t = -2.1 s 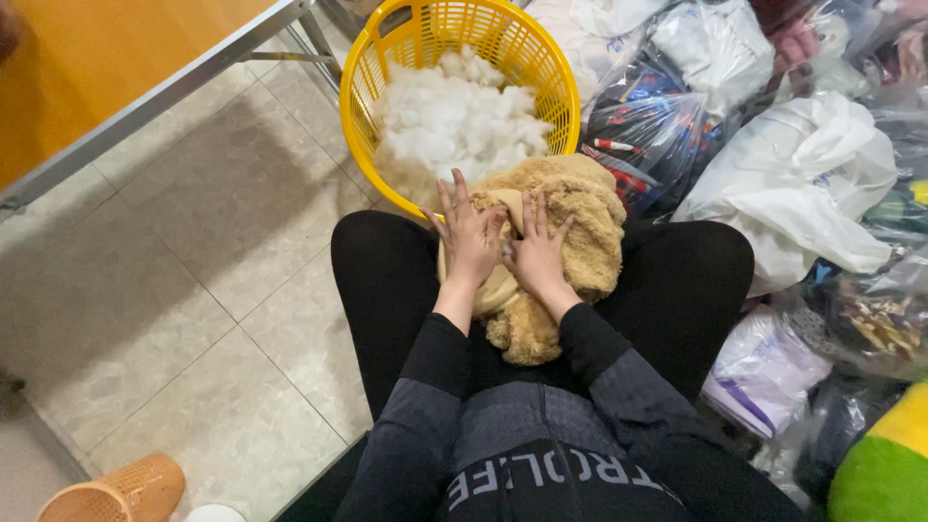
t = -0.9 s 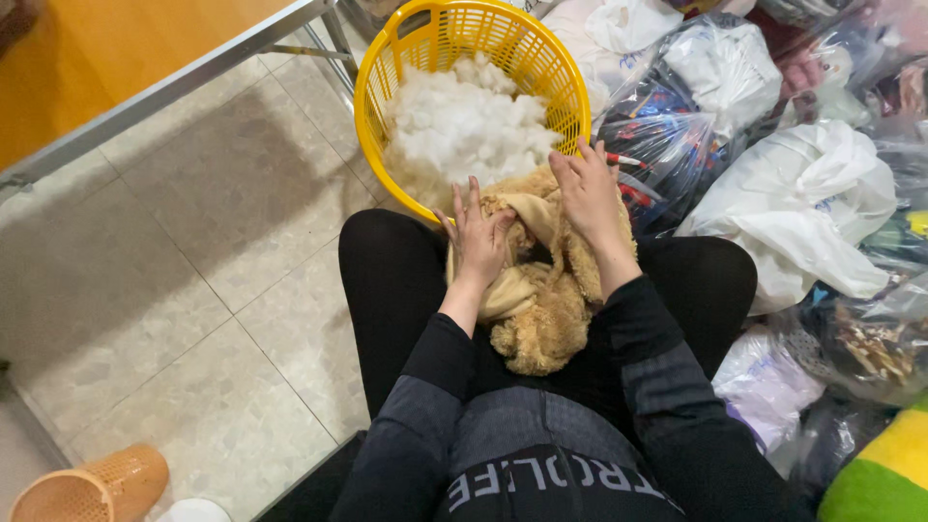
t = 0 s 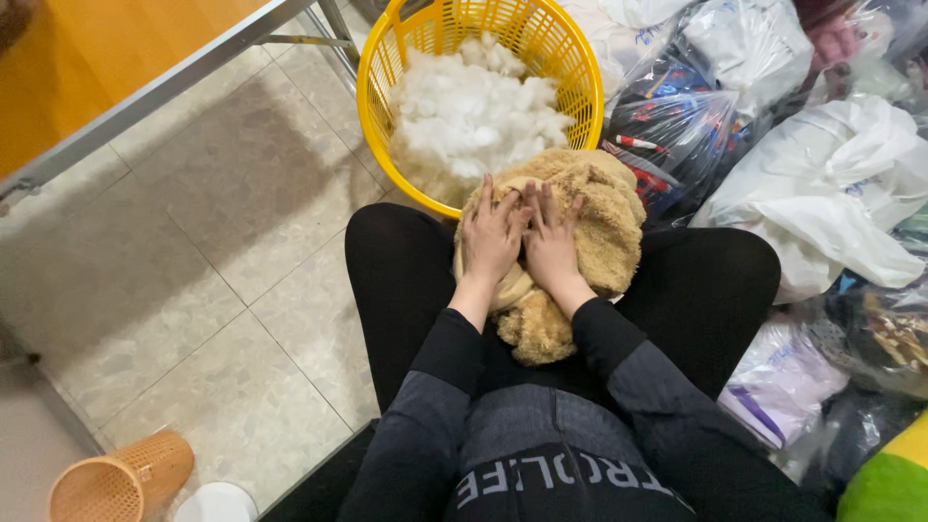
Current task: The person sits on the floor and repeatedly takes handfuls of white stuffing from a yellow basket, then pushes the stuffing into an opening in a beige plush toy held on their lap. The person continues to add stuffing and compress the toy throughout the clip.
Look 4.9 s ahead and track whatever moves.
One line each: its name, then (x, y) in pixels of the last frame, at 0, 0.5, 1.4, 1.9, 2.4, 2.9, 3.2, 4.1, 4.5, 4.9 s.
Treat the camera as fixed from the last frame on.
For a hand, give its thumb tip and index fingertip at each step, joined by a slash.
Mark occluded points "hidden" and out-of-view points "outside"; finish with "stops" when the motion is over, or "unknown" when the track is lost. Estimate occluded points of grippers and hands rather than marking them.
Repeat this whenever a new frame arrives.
beige plush toy: (557, 246) (561, 244) (564, 256) (567, 264) (564, 271) (567, 267) (567, 270) (561, 263) stops
white stuffing clump: hidden hidden (541, 260) (563, 253) (564, 238) (554, 238) (563, 238) (554, 247) (562, 259) (552, 240)
left hand: (527, 211)/(515, 192) (512, 207)/(505, 191) (520, 211)/(513, 189) (530, 218)/(521, 186) (548, 227)/(538, 190) (530, 218)/(543, 204) (557, 218)/(553, 200) (503, 113)/(458, 66) (566, 248)/(578, 230) (544, 205)/(556, 197)
right hand: (526, 231)/(522, 193) (514, 235)/(503, 195) (543, 275)/(551, 257) (573, 264)/(590, 251) (566, 265)/(591, 216) (563, 257)/(575, 237) (560, 253)/(581, 243) (568, 268)/(582, 262) (578, 259)/(581, 241) (553, 276)/(570, 267)

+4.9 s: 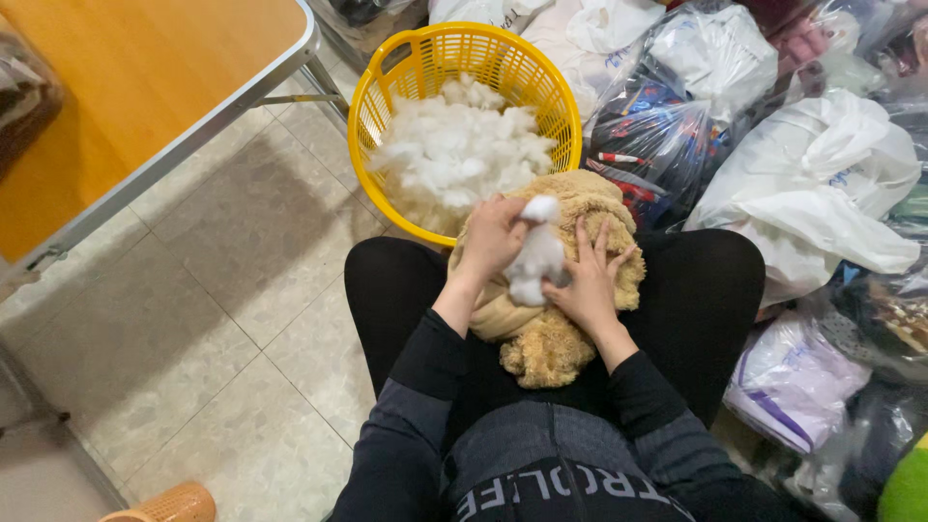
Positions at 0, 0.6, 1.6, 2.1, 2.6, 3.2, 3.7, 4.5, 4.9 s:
beige plush toy: (548, 278) (547, 271) (564, 270) (568, 273) (566, 269) (564, 270) (550, 270) stops
white stuffing clump: (536, 255) (529, 262) (547, 265) (545, 264) (547, 274) (536, 264) (524, 256) (543, 255) (536, 257)
left hand: (523, 223)/(533, 214) (485, 166)/(469, 143) (511, 256)/(515, 250) (522, 261)/(517, 238) (529, 270)/(535, 259) (506, 254)/(511, 247) (472, 140)/(451, 129) (538, 277)/(543, 241) (530, 265)/(520, 251)
right hand: (544, 290)/(560, 280) (551, 281)/(562, 272) (558, 283)/(561, 257) (557, 276)/(558, 251) (537, 293)/(554, 265) (541, 287)/(551, 280) (542, 274)/(550, 255) (553, 259)/(544, 258) (524, 285)/(548, 250)

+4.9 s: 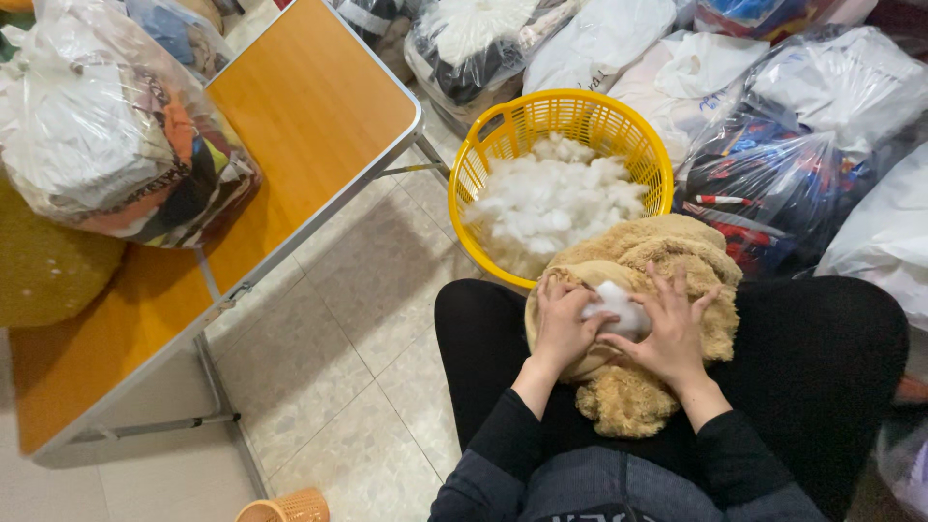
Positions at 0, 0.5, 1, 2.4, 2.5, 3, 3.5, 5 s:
beige plush toy: (632, 319) (639, 321) (638, 323) (636, 319) (635, 321) (635, 323) (623, 329) (614, 340)
white stuffing clump: (616, 310) (616, 314) (608, 319) (609, 314) (607, 314) (605, 319) (615, 318) (598, 287)
left hand: (610, 319)/(599, 303) (596, 305)/(581, 298) (527, 202)/(511, 199) (541, 222)/(544, 225) (527, 215)/(532, 215) (588, 327)/(576, 295) (557, 304)/(564, 297) (591, 310)/(578, 280)
right hand: (604, 338)/(631, 303) (644, 319)/(651, 314) (643, 323)/(650, 318) (622, 342)/(635, 309) (620, 345)/(634, 311) (638, 333)/(639, 328) (669, 325)/(657, 320) (589, 222)/(604, 186)

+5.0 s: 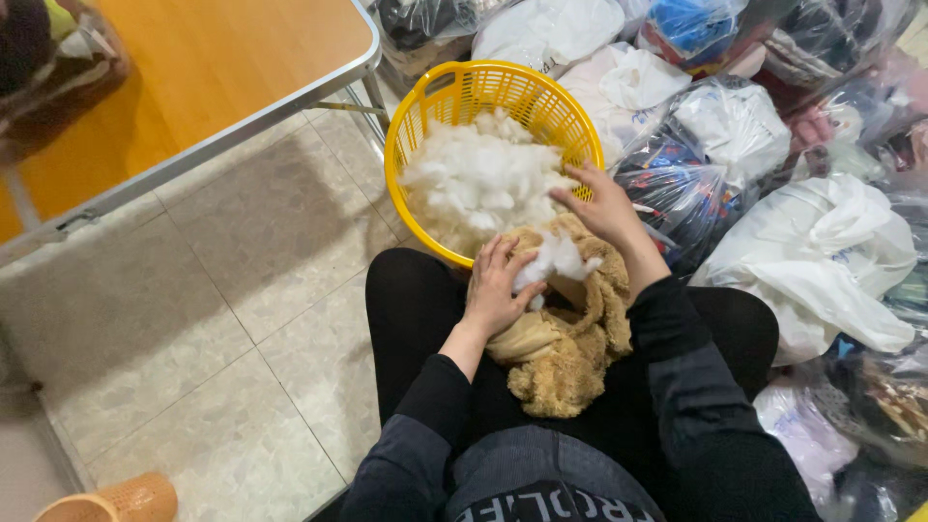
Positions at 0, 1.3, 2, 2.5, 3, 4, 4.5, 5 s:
white stuffing clump: (552, 264) (529, 286) (587, 300) (546, 172) hidden hidden hidden hidden
left hand: (542, 286)/(534, 254) (528, 282)/(527, 249) (536, 280)/(530, 258) (535, 280)/(528, 256) (540, 288)/(539, 269) (563, 315)/(572, 295) (499, 231)/(498, 224) (470, 222)/(471, 205)
right hand: (551, 196)/(568, 163) (532, 310)/(546, 275) (581, 302)/(581, 287) (542, 199)/(568, 153) (581, 290)/(586, 284) (565, 308)/(567, 306) (569, 312)/(571, 304) (591, 312)/(592, 305)

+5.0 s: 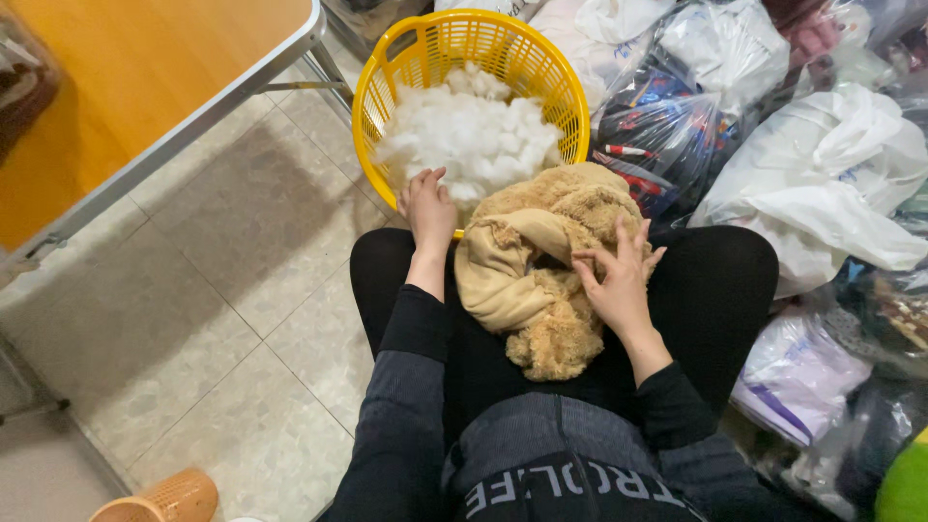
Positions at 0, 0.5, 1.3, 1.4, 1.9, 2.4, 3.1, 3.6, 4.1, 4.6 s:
beige plush toy: (554, 267) (559, 260) (557, 260) (557, 262) (562, 262) (563, 259) (570, 261) (624, 255) (543, 243) (544, 255)
left hand: (444, 190)/(442, 172) (536, 278)/(544, 265) (510, 268)/(528, 248) (510, 268)/(527, 248) (529, 265)/(519, 248) (525, 263)/(502, 227) (512, 260)/(534, 252) (581, 300)/(611, 299) (493, 248)/(468, 200) (505, 257)/(480, 202)
right hand: (576, 267)/(576, 259) (553, 281)/(548, 264) (552, 290)/(544, 279) (543, 279)/(539, 273) (536, 319)/(541, 314) (545, 304)/(555, 302) (555, 305)/(562, 312) (626, 340)/(632, 342) (534, 286)/(543, 289) (534, 301)/(542, 297)

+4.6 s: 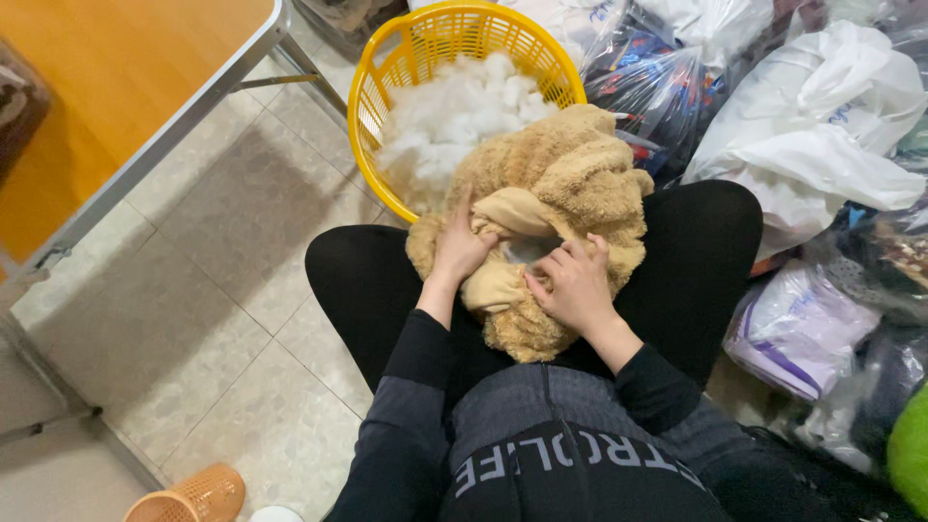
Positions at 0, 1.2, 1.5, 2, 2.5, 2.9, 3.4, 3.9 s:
beige plush toy: (536, 229) (538, 214) (538, 214) (535, 213) (535, 219) (535, 213) (536, 210) (529, 216)
white stuffing clump: hidden hidden hidden (503, 256) (520, 247) stops
left hand: (497, 235)/(468, 180) (487, 244)/(500, 221) (487, 244)/(499, 224) (487, 245)/(508, 224) (488, 239)/(508, 226) (487, 247)/(496, 226) (483, 250)/(488, 223) (488, 249)/(502, 233)
right hand: (529, 277)/(537, 273) (500, 256)/(497, 241) (498, 256)/(483, 229) (517, 257)/(510, 250) (520, 260)/(531, 243) (498, 261)/(491, 243) (494, 259)/(488, 231) (528, 247)/(531, 231)

